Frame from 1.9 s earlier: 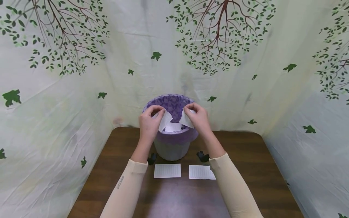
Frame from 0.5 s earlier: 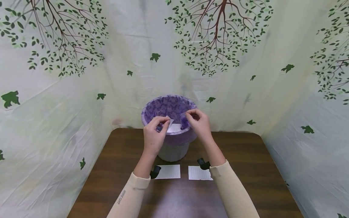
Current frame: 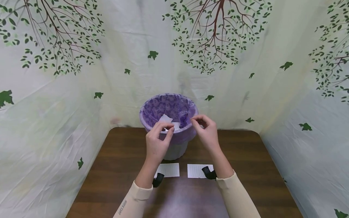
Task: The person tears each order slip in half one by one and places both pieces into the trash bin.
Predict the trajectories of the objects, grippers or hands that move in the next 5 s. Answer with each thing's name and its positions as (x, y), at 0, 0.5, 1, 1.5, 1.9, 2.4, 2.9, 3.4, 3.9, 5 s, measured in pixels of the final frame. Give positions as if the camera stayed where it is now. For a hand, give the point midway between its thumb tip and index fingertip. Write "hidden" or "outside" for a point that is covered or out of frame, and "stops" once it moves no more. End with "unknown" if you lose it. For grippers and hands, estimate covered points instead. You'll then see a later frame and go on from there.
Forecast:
left hand: (169, 127) (178, 140) (184, 149) (187, 155) (189, 158) (190, 160) (190, 163) (190, 164) (190, 165) (192, 168)
right hand: (187, 120) (194, 133) (198, 144) (201, 149) (202, 154) (203, 158) (202, 161) (201, 162) (201, 163) (201, 166)

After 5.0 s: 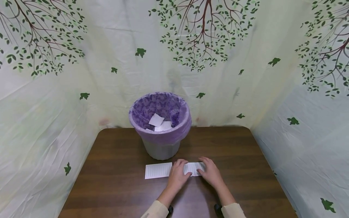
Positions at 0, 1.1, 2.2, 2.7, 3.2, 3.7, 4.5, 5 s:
right hand: (193, 164) (193, 166) (192, 166) (192, 166) (189, 166) (188, 165) stops

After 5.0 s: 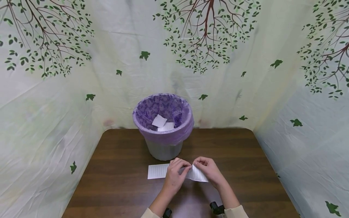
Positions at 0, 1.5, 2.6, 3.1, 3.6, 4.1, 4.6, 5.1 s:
white lined order slip: (194, 173) (195, 173) (197, 173) (196, 170) (193, 163) (190, 154) (188, 148) (185, 142)
torn half of white order slip: hidden hidden (184, 177) (174, 170) (170, 162) (168, 154) (167, 147) (164, 142)
left hand: (186, 166) (186, 170) (183, 169) (175, 161) (169, 152) (166, 144) (164, 138) (161, 132)
right hand: (188, 164) (187, 163) (188, 162) (189, 158) (185, 151) (184, 142) (183, 136) (180, 130)

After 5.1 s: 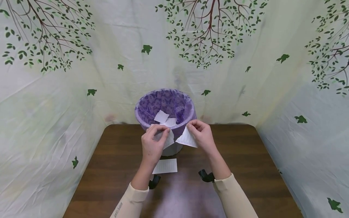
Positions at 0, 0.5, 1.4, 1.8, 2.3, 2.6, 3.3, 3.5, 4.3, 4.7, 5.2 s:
white lined order slip: (187, 138) (185, 132) (179, 119) (177, 114) (175, 113) (178, 117) hidden hidden hidden hidden hidden
torn half of white order slip: (167, 139) (165, 134) (161, 123) (162, 116) (164, 121) stops
left hand: (163, 129) (161, 123) (157, 111) (157, 104) (157, 104) (157, 106) (155, 115) (156, 120) (156, 137) (156, 144) (156, 149)
right hand: (182, 126) (181, 120) (176, 107) (173, 102) (171, 102) (172, 102) (173, 109) (172, 114) (169, 138) (169, 145) (167, 150)

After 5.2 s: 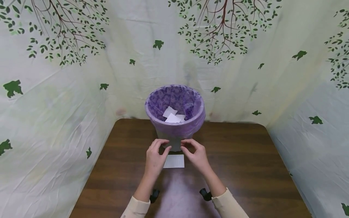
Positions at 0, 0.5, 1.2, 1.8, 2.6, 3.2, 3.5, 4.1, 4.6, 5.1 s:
white lined order slip: (172, 161) (172, 161) (172, 161) (173, 160) (173, 160) (172, 160) (172, 160) (183, 199) stops
left hand: (165, 144) (165, 148) (164, 153) (164, 157) (164, 159) (165, 160) (165, 161) (167, 162) (166, 164) (172, 182)
right hand: (176, 145) (176, 148) (173, 152) (172, 155) (169, 159) (169, 159) (169, 158) (169, 163) (168, 183) (177, 199)

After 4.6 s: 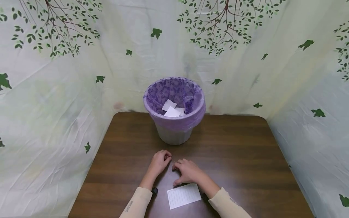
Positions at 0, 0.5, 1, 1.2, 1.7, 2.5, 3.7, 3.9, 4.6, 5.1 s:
white lined order slip: (184, 196) (182, 195) (183, 188) (184, 184) (185, 177) (189, 174) (193, 171) (196, 168) (203, 170) (208, 170)
torn half of white order slip: hidden hidden hidden hidden hidden hidden hidden hidden (191, 170) (187, 179)
left hand: (166, 158) (172, 176) (176, 185) (177, 185) (178, 176) (182, 165) (185, 163) (185, 164) (187, 167) (186, 168)
right hand: (168, 178) (177, 194) (179, 187) (179, 183) (182, 172) (185, 164) (187, 161) (188, 159) (192, 157) (197, 158)

